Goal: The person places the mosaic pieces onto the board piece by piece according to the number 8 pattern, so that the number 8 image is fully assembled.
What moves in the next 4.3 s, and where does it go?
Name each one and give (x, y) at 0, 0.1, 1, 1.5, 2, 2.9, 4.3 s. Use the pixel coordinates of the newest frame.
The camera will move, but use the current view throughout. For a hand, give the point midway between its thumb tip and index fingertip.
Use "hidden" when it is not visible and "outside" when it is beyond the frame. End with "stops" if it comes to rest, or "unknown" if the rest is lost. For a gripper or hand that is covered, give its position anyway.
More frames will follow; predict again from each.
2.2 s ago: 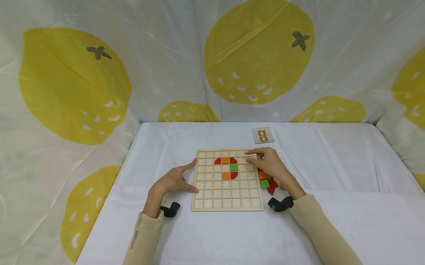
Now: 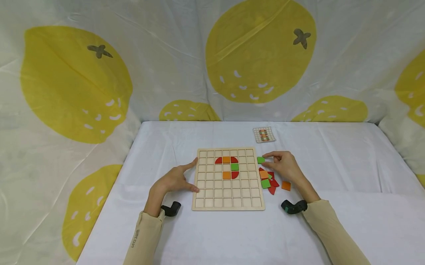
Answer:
green square tile: (261, 160) (261, 160) (234, 165) (221, 168) stops
right hand: (259, 161) (259, 161) (231, 166) (218, 168) (217, 167) (215, 167) (262, 168)

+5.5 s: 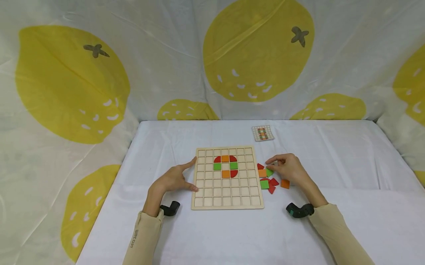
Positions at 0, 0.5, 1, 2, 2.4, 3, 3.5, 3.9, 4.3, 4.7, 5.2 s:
red quarter-circle tile: (260, 167) (260, 167) (260, 166) (263, 160) (249, 161) (223, 173) (218, 175) stops
right hand: (262, 167) (259, 167) (257, 168) (261, 162) (246, 164) (220, 174) (214, 177) (214, 175) (214, 175) (218, 174) (251, 169)

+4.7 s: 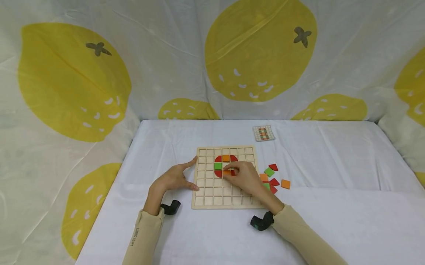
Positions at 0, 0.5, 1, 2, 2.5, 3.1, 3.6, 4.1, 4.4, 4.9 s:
orange square tile: (264, 177) (264, 177) (264, 177) (266, 173) (265, 170) (265, 168) (262, 166) (240, 176) (233, 180) (227, 182)
right hand: (219, 173) (252, 169) (263, 177) (262, 174) (264, 173) (264, 171) (260, 168) (238, 177) (230, 181) (224, 184)

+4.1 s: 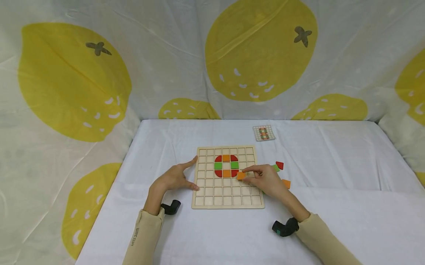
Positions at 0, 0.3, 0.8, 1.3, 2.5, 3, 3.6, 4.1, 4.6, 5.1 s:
orange square tile: (240, 176) (233, 180) (227, 182) stops
right hand: (238, 177) (230, 181) (224, 184) (224, 183) (276, 167) (280, 167) (280, 163) (276, 162) (275, 163) (273, 167)

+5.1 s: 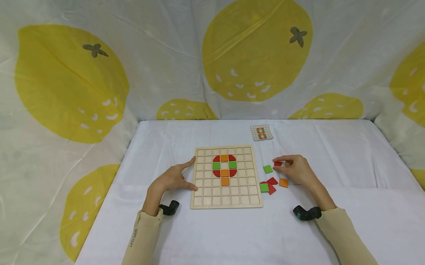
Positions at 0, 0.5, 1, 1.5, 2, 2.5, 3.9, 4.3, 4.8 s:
red quarter-circle tile: (278, 163) (278, 164) (277, 162) (275, 162) (257, 169) (239, 178) (233, 181) stops
right hand: (270, 166) (277, 164) (274, 164) (273, 165) (253, 172) (234, 181) (229, 183) (244, 173) (263, 168)

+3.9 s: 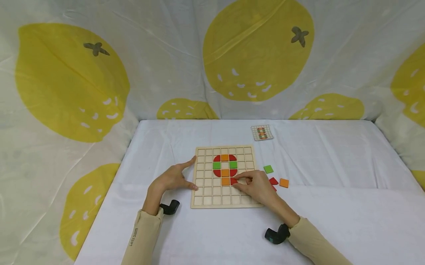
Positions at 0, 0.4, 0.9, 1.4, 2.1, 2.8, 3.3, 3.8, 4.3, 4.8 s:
green square tile: (268, 169) (268, 169) (268, 169) (268, 169) (268, 169) (269, 167) (267, 165) (240, 182) (235, 189) (235, 190)
right hand: (230, 183) (245, 173) (264, 168) (267, 171) (267, 171) (268, 169) (265, 169) (239, 185) (233, 192) (233, 192)

